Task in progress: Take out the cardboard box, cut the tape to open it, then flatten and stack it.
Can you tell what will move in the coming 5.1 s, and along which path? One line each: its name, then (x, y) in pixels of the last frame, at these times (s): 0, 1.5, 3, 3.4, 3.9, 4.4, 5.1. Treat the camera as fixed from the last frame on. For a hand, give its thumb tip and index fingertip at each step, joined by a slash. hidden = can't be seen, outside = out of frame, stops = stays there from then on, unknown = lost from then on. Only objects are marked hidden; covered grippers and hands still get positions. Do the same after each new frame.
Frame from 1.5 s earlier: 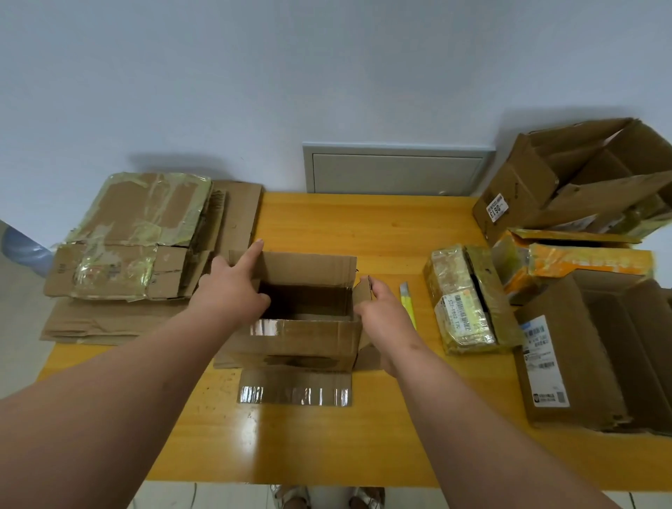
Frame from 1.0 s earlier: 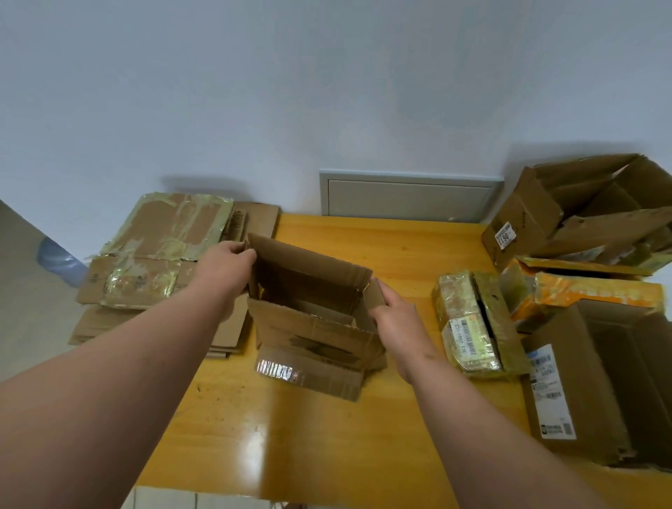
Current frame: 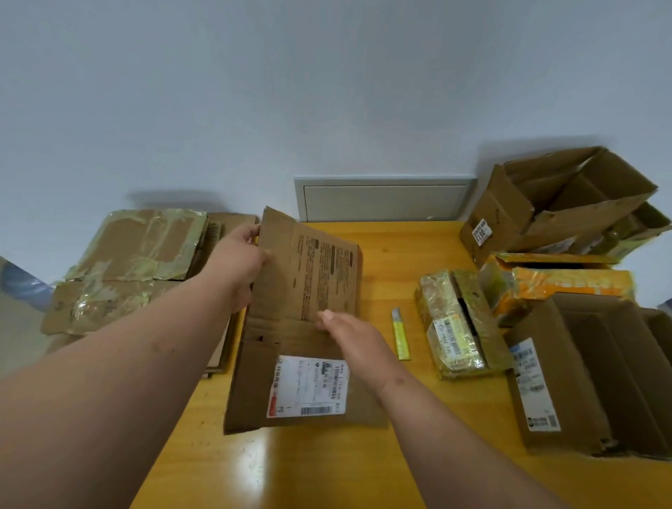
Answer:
brown cardboard box with printed text and white label: (302, 325) (298, 330) (299, 337) (300, 346) (305, 349) (303, 321) (101, 238)
left hand: (269, 254)/(271, 229) (307, 327)/(298, 294) (297, 374)/(293, 342) (297, 381)/(290, 347) (299, 390)/(271, 346) (259, 334)/(263, 296) (107, 267)/(73, 234)
right hand: (321, 310)/(313, 308) (306, 356)/(319, 326) (308, 354)/(318, 324) (304, 395)/(312, 361) (319, 400)/(345, 354) (328, 365)/(359, 333) (164, 276)/(198, 241)

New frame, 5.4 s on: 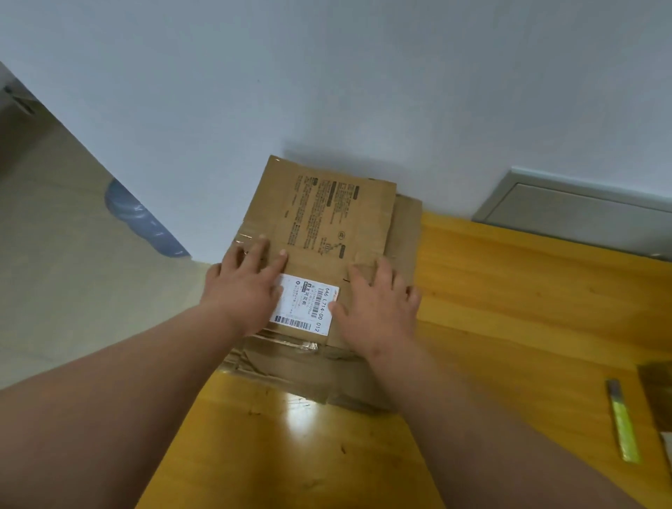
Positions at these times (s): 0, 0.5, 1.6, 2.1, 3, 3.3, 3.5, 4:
brown cardboard box with printed text and white label: (313, 252) (319, 263) (242, 224) stops
small cardboard box wrapped in yellowish tape: (659, 404) (659, 404) (658, 393) (619, 385) (516, 357) (501, 354) (505, 350) (488, 334)
left hand: (283, 280)/(283, 245) (316, 307)/(290, 255) (657, 380)/(650, 314) outside (630, 450)/outside (586, 451)/(671, 351) (586, 448)/(666, 346) (620, 433)/(591, 316)
right hand: (333, 294)/(350, 260) (306, 319)/(334, 267) outside outside outside/(631, 390) (671, 377)/(611, 381) outside/(615, 379) (630, 399)/(636, 396)

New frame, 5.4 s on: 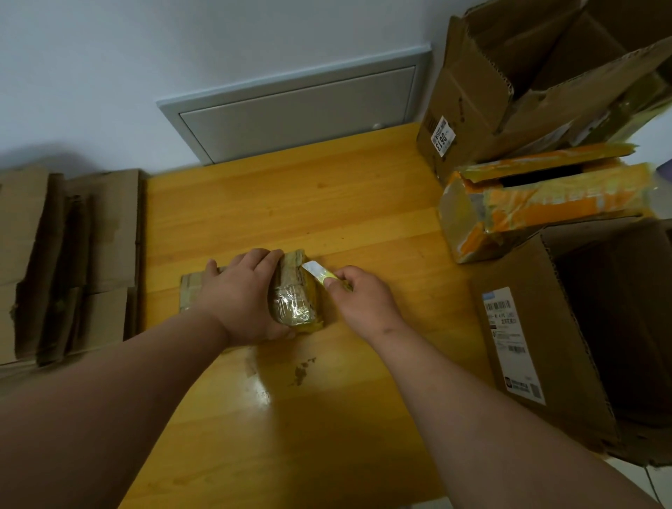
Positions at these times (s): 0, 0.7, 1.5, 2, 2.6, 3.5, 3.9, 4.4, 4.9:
small cardboard box wrapped in yellowish tape: (255, 296) (255, 295) (252, 298) (260, 301) (272, 308) (269, 278) (268, 278) (265, 278) (253, 285)
yellow utility knife: (331, 279) (329, 279) (336, 296) (302, 271) (306, 270) (277, 230) (281, 230) (272, 235) (263, 279)
left hand: (299, 335)/(280, 245) (298, 334)/(281, 246) (262, 336)/(253, 239) (280, 303)/(225, 232) (242, 273)/(233, 246) (241, 231)/(223, 211) (241, 231)/(224, 211) (235, 232)/(220, 214) (222, 247)/(201, 234)
right hand: (328, 276)/(327, 281) (317, 277)/(321, 272) (326, 295)/(337, 306) (293, 269)/(301, 273) (296, 268)/(307, 280) (268, 227)/(279, 245) (274, 224)/(282, 242) (266, 231)/(272, 249) (260, 278)/(267, 290)

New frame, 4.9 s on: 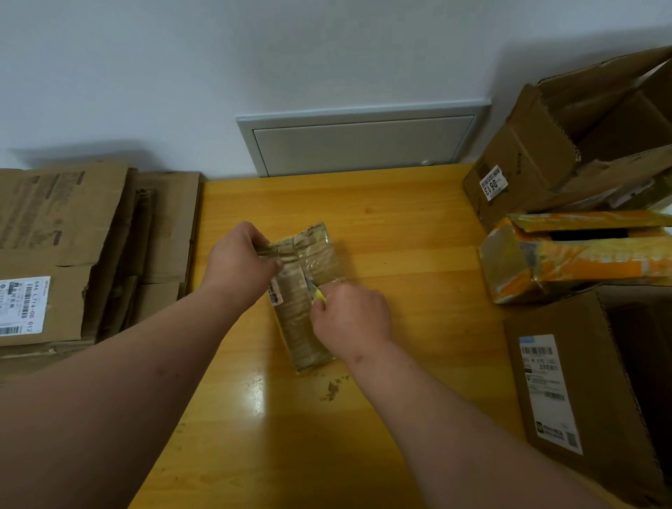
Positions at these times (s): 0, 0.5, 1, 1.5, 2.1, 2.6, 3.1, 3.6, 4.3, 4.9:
small cardboard box wrapped in yellowish tape: (304, 298) (297, 309) (295, 311) (304, 312) (302, 302) (300, 300) (303, 299) (305, 301) (312, 307) (312, 308)
yellow utility knife: (317, 294) (323, 313) (342, 332) (369, 350) (390, 317) (372, 320) (372, 336) (382, 313) (389, 301) (398, 322)
left hand: (281, 258)/(266, 244) (277, 300)/(297, 249) (281, 348)/(310, 281) (292, 347)/(309, 281) (304, 343)/(303, 286) (302, 339)/(308, 295) (305, 330)/(311, 294) (315, 288)/(315, 257) (314, 296)/(328, 268) (311, 286)/(325, 265)
right hand: (316, 293)/(319, 305) (324, 313)/(332, 319) (336, 331)/(357, 338) (369, 351)/(389, 360) (383, 314)/(390, 329) (366, 318)/(367, 329) (357, 333)/(361, 346) (378, 306)/(374, 321) (391, 297)/(384, 296) (384, 314)/(383, 310)

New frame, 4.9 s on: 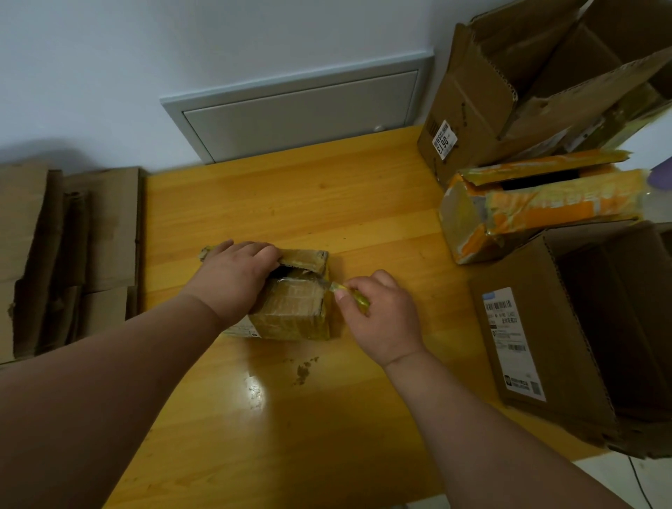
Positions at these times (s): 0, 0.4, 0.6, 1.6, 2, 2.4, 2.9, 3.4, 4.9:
small cardboard box wrapped in yellowish tape: (269, 294) (269, 292) (270, 292) (268, 303) (264, 303) (266, 313) (269, 314) (268, 317) (217, 320)
yellow utility knife: (356, 296) (352, 284) (353, 280) (384, 293) stops
left hand: (264, 272)/(278, 248) (266, 277)/(281, 249) (265, 280)/(280, 249) (258, 236)/(251, 240) (239, 285)/(241, 244) (261, 303)/(237, 249) (213, 280)/(228, 245) (192, 292)/(220, 244) (186, 270)/(148, 264)
right hand: (339, 290)/(342, 286) (344, 287)/(351, 275) (346, 284)/(354, 270) (310, 271)/(320, 250) (310, 289)/(308, 285) (315, 315)/(321, 314) (322, 321)/(340, 331) (284, 335)/(332, 284) (230, 378)/(248, 324)

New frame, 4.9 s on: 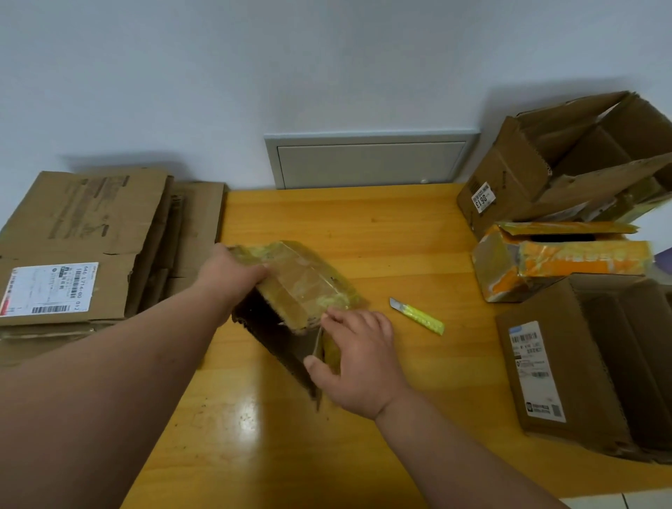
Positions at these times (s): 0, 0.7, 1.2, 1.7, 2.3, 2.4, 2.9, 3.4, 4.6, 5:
small cardboard box wrapped in yellowish tape: (294, 310) (266, 324) (246, 318) (229, 322) (237, 327) (241, 328) (261, 329) (283, 326) (308, 305) (308, 301)
left hand: (274, 266)/(242, 258) (245, 279)/(214, 239) (248, 273)/(233, 272) (253, 260)/(247, 266) (246, 255)/(245, 262) (246, 254)/(251, 264) (260, 251)/(265, 267) (277, 249)/(282, 264) (296, 302)/(286, 289) (307, 311)/(301, 272)
right hand: (310, 353)/(317, 318) (295, 320)/(316, 316) (271, 314)/(274, 302) (270, 333)/(262, 315) (236, 371)/(254, 330) (234, 374)/(256, 334) (264, 377)/(286, 344) (297, 340)/(310, 352) (345, 281)/(327, 244) (311, 321)/(326, 288)

